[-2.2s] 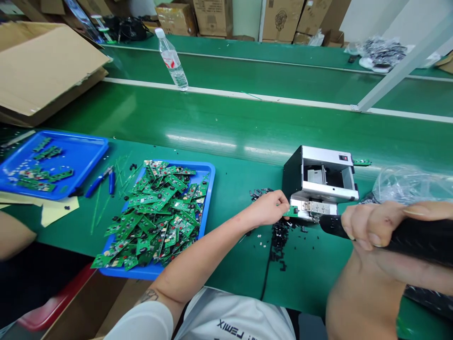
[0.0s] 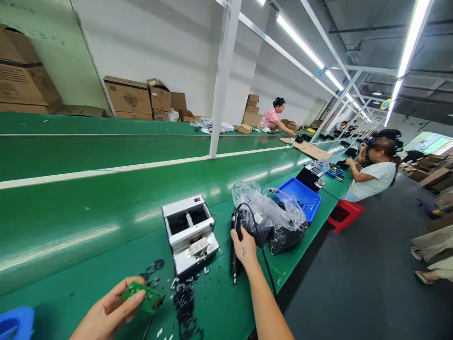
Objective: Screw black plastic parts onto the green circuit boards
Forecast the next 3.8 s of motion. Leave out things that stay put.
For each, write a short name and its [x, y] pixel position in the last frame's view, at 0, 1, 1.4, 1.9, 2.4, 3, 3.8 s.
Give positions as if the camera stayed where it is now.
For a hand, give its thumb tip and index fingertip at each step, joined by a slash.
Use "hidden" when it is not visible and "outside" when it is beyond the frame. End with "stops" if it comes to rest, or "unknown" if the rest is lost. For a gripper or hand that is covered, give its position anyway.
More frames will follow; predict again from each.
green circuit board: [143, 297] [158, 306] [172, 313] [191, 298] [190, 301] [187, 308] [188, 308]
small black plastic part: hidden hidden hidden [203, 283] [203, 289] [200, 297] [204, 297]
left hand: [148, 284]/[147, 281] [165, 304]/[166, 305] [177, 310]/[184, 297] [191, 296]/[194, 291] [189, 298]/[195, 294] [189, 303]/[195, 299] [190, 303]/[193, 301]
right hand: [236, 229]/[238, 226] [208, 272]/[212, 260] [212, 271]/[214, 261] [208, 285]/[205, 281] [208, 289]/[205, 285] [203, 293]/[202, 293] [208, 295]/[206, 297]

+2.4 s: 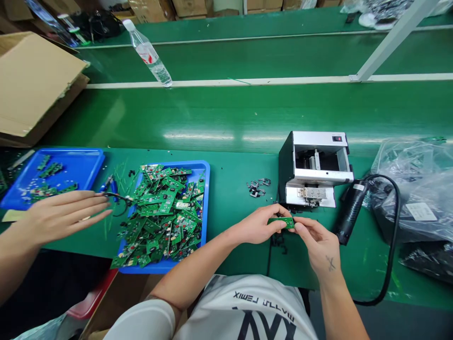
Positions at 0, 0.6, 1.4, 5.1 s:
green circuit board: [282, 222] [280, 225] [280, 225] [282, 196]
left hand: [288, 223]/[291, 223] [285, 226]/[289, 225] [288, 227]/[288, 226] [288, 196]/[289, 193]

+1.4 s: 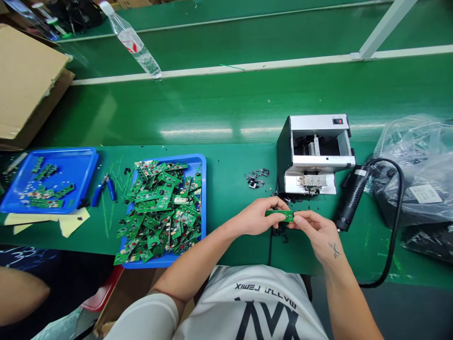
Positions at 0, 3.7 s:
green circuit board: [280, 215] [282, 185]
left hand: [288, 217]/[288, 215] [288, 185]/[289, 183]

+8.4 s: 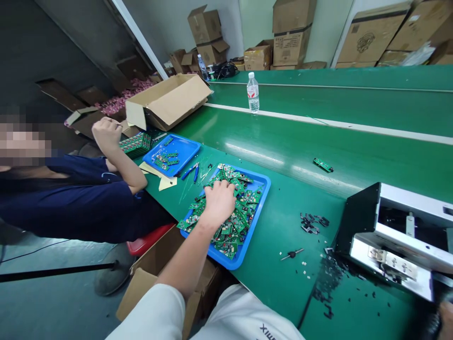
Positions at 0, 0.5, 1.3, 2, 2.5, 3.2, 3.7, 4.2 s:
green circuit board: hidden hidden [290, 213] [285, 214] [283, 212] [298, 248] [304, 254] [308, 257]
small black plastic part: hidden hidden hidden hidden [296, 228] [313, 259] [319, 265] [323, 267]
left hand: [237, 197]/[236, 190] [233, 195]/[232, 194] [293, 216]/[294, 215] [289, 217]/[291, 213] [288, 215]/[289, 212] [303, 252]/[309, 249] [308, 257]/[315, 253] [313, 259]/[318, 260]

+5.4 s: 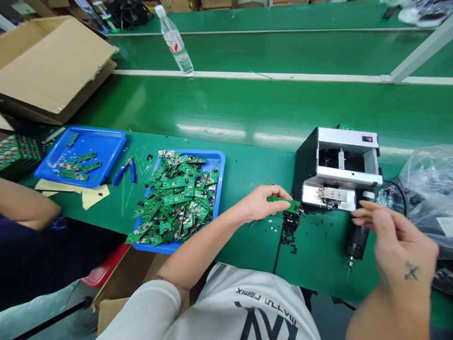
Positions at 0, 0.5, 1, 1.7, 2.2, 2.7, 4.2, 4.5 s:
black electric screwdriver: [360, 230] [374, 226] outside outside [443, 194] [414, 179] hidden hidden
green circuit board: [285, 204] [293, 196] [295, 196] stops
small black plastic part: [297, 207] [304, 197] [306, 196] stops
left hand: [292, 206]/[290, 205] [301, 194]/[298, 194] [302, 195]/[298, 195] [304, 195]/[301, 196] stops
right hand: [373, 213]/[362, 203] [372, 211]/[364, 205] outside outside/[410, 172] unknown

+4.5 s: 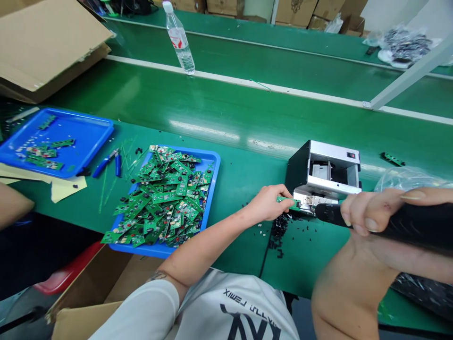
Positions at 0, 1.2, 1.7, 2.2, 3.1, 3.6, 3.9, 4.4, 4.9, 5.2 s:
black electric screwdriver: hidden hidden [361, 235] [340, 230] [345, 229] [345, 229] [345, 229] [345, 229] [345, 229] [342, 231]
green circuit board: [288, 203] [288, 204] [272, 208] [267, 209] [273, 237] [274, 240] [276, 238] [276, 239] [278, 211] [280, 197]
small black plastic part: [298, 204] [297, 206] [281, 221] hidden hidden hidden hidden hidden hidden hidden
left hand: [294, 202]/[291, 203] [293, 203]/[291, 203] [275, 206]/[272, 196] [276, 206]/[274, 205] [280, 240]/[280, 239] [283, 242]/[282, 241] [284, 241]/[282, 240] [284, 242]/[285, 242] [286, 212]/[285, 212] [289, 199]/[286, 200]

